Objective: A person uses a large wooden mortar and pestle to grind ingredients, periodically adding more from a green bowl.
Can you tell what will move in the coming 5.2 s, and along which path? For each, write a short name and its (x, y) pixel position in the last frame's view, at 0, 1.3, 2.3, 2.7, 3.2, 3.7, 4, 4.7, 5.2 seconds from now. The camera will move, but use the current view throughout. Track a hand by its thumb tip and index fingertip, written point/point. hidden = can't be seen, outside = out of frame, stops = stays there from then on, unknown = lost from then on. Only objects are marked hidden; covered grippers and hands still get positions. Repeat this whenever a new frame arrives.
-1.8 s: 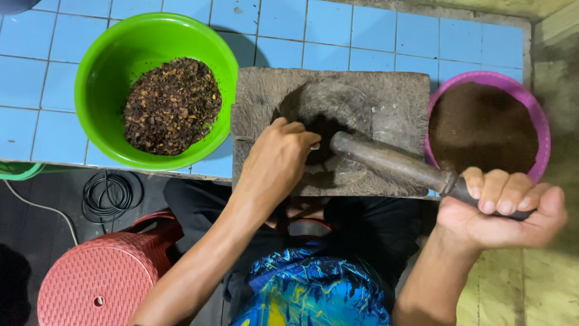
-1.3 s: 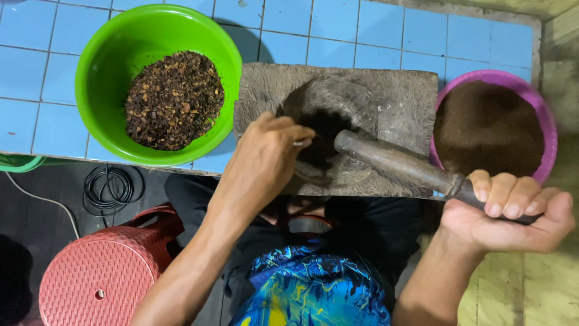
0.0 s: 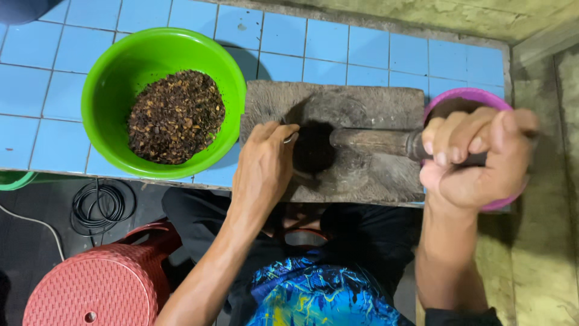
wooden pestle: (412, 145) (349, 127) (370, 146) (389, 131) (384, 153) (358, 153) (408, 176) (425, 198) (421, 201)
small metal spoon: (290, 138) (284, 135) (283, 133) (281, 132) (282, 134) (282, 134) (301, 131) (319, 130) (313, 150)
left hand: (293, 137)/(298, 127) (289, 131)/(293, 128) (290, 132)/(293, 126) (286, 131)/(291, 123) (287, 132)/(292, 127) (290, 130)/(293, 125) (300, 132)/(304, 129) (321, 128)/(326, 120) (310, 147)/(317, 141)
right hand: (506, 120)/(475, 151) (344, 92)/(358, 101) (397, 120)/(399, 142) (434, 109)/(432, 129) (451, 130)/(434, 154) (375, 131)/(377, 154) (459, 175)/(452, 191) (525, 232)/(497, 237) (518, 241)/(485, 242)

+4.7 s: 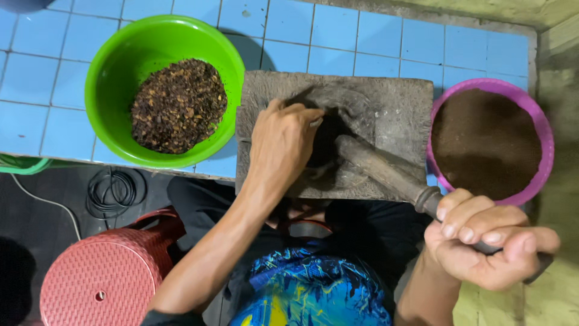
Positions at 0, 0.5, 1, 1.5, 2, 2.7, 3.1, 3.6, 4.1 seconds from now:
wooden pestle: (423, 197) (419, 199) (420, 201) (419, 199) (394, 169) (365, 148) (377, 129) (385, 151) (347, 131)
small metal spoon: (316, 122) (310, 143) (300, 148) (295, 142) (268, 126) (267, 126) (270, 126) (273, 131) (268, 125)
left hand: (318, 119)/(323, 111) (306, 139)/(314, 133) (295, 149)/(313, 140) (298, 143)/(303, 144) (276, 124)/(282, 116) (274, 123)/(278, 119) (278, 124)/(281, 121) (282, 131)/(285, 127) (275, 123)/(281, 114)
right hand: (529, 238)/(498, 240) (521, 247)/(485, 246) (522, 248)/(489, 247) (519, 246)/(485, 243) (469, 156)/(448, 177) (417, 121)/(406, 146) (382, 132)/(401, 124) (445, 132)/(430, 157) (362, 102)/(367, 134)

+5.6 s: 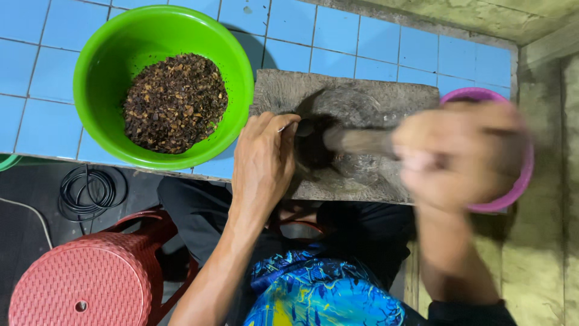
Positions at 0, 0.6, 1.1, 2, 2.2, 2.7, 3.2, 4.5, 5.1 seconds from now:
wooden pestle: (404, 143) (426, 195) (439, 159) (441, 152) (397, 133) (400, 147) (384, 123) (439, 149) (399, 153)
small metal spoon: (285, 128) (333, 136) (323, 139) (294, 132) (291, 131) (292, 132) (294, 131) (294, 132) (301, 132)
left hand: (292, 126)/(297, 119) (319, 141)/(335, 134) (317, 138)/(328, 136) (299, 130)/(307, 117) (298, 128)/(305, 115) (300, 129)/(306, 119) (303, 128)/(307, 117) (303, 129)/(308, 120) (304, 130)/(313, 122)
right hand: (433, 132)/(403, 138) (490, 217)/(485, 229) (450, 184)/(510, 175) (440, 182)/(541, 150) (441, 104)/(430, 116) (526, 124)/(464, 148) (449, 63)/(426, 101) (542, 122)/(493, 152) (432, 126)/(428, 136)

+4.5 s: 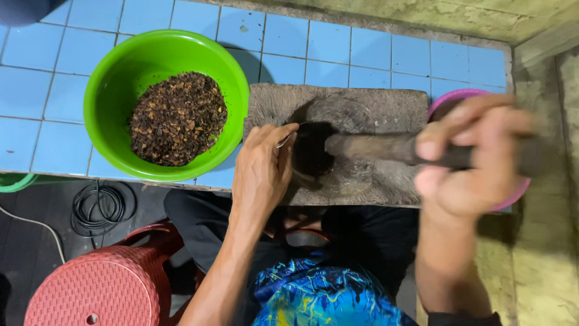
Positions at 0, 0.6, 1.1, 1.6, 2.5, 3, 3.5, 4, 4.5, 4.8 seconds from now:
wooden pestle: (418, 149) (382, 156) (416, 180) (443, 194) (389, 156) (356, 167) (411, 153) (383, 167) (347, 169) (390, 175)
small metal spoon: (284, 141) (291, 141) (303, 156) (307, 145) (293, 138) (293, 137) (290, 135) stops
left hand: (292, 138)/(297, 129) (294, 138)/(302, 131) (294, 161)/(314, 150) (306, 145)/(316, 138) (298, 134)/(303, 124) (296, 135)/(301, 125) stops
right hand: (507, 119)/(468, 150) (411, 128)/(408, 138) (460, 162)/(454, 184) (571, 205)/(527, 219) (439, 130)/(432, 150) (367, 149)/(363, 176) (418, 172)/(456, 158) (416, 147)/(410, 169) (345, 152)/(348, 176) (413, 162)/(409, 195)

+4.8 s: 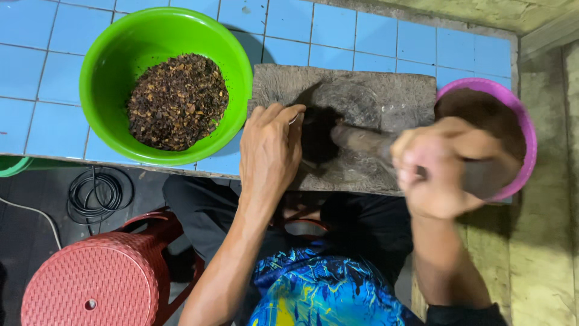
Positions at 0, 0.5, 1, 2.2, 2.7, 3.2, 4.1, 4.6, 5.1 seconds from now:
wooden pestle: (403, 154) (360, 148) (396, 139) (388, 145) (372, 133) (436, 166) (405, 127) (426, 140) (376, 121)
small metal spoon: (294, 120) (294, 117) (294, 117) (292, 116) (286, 116) (339, 128) (290, 118) (288, 121) (286, 117)
left hand: (299, 116)/(304, 107) (298, 114)/(304, 108) (296, 115)/(303, 104) (300, 111)/(308, 108) (291, 113)/(301, 98) (323, 129)/(331, 134) (298, 114)/(304, 101) (299, 117)/(303, 107) (295, 114)/(301, 104)
right hand: (429, 139)/(421, 175) (355, 126)/(366, 160) (501, 174)/(400, 151) (411, 120)/(412, 140) (390, 109)/(391, 134) (516, 167)/(517, 181) (425, 105)/(409, 115) (497, 107)/(495, 130) (390, 86)/(402, 101)

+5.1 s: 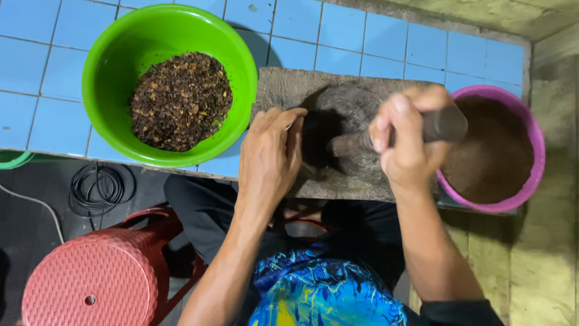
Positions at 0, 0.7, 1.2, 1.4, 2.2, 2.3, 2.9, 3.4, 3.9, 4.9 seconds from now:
wooden pestle: (383, 136) (392, 145) (447, 145) (386, 127) (377, 132) (388, 142) (414, 137) (422, 153) (387, 143) (399, 184)
small metal spoon: (289, 126) (292, 125) (298, 119) (297, 121) (295, 117) (300, 120) (297, 117) (298, 121) (307, 119) hidden
left hand: (300, 123)/(306, 112) (302, 120)/(308, 111) (306, 114)/(314, 104) (304, 114)/(313, 103) (304, 111)/(312, 104) (306, 116)/(314, 107) (306, 111)/(313, 101) (307, 115)/(315, 107) (307, 114)/(317, 107) (336, 121)/(341, 125)
right hand: (399, 101)/(411, 117) (467, 130)/(422, 146) (561, 162)/(548, 160) (431, 101)/(410, 115) (398, 90)/(404, 124) (420, 107)/(407, 152) (492, 135)/(462, 130) (488, 130)/(470, 159) (409, 112)/(417, 143) (408, 174)/(408, 204)

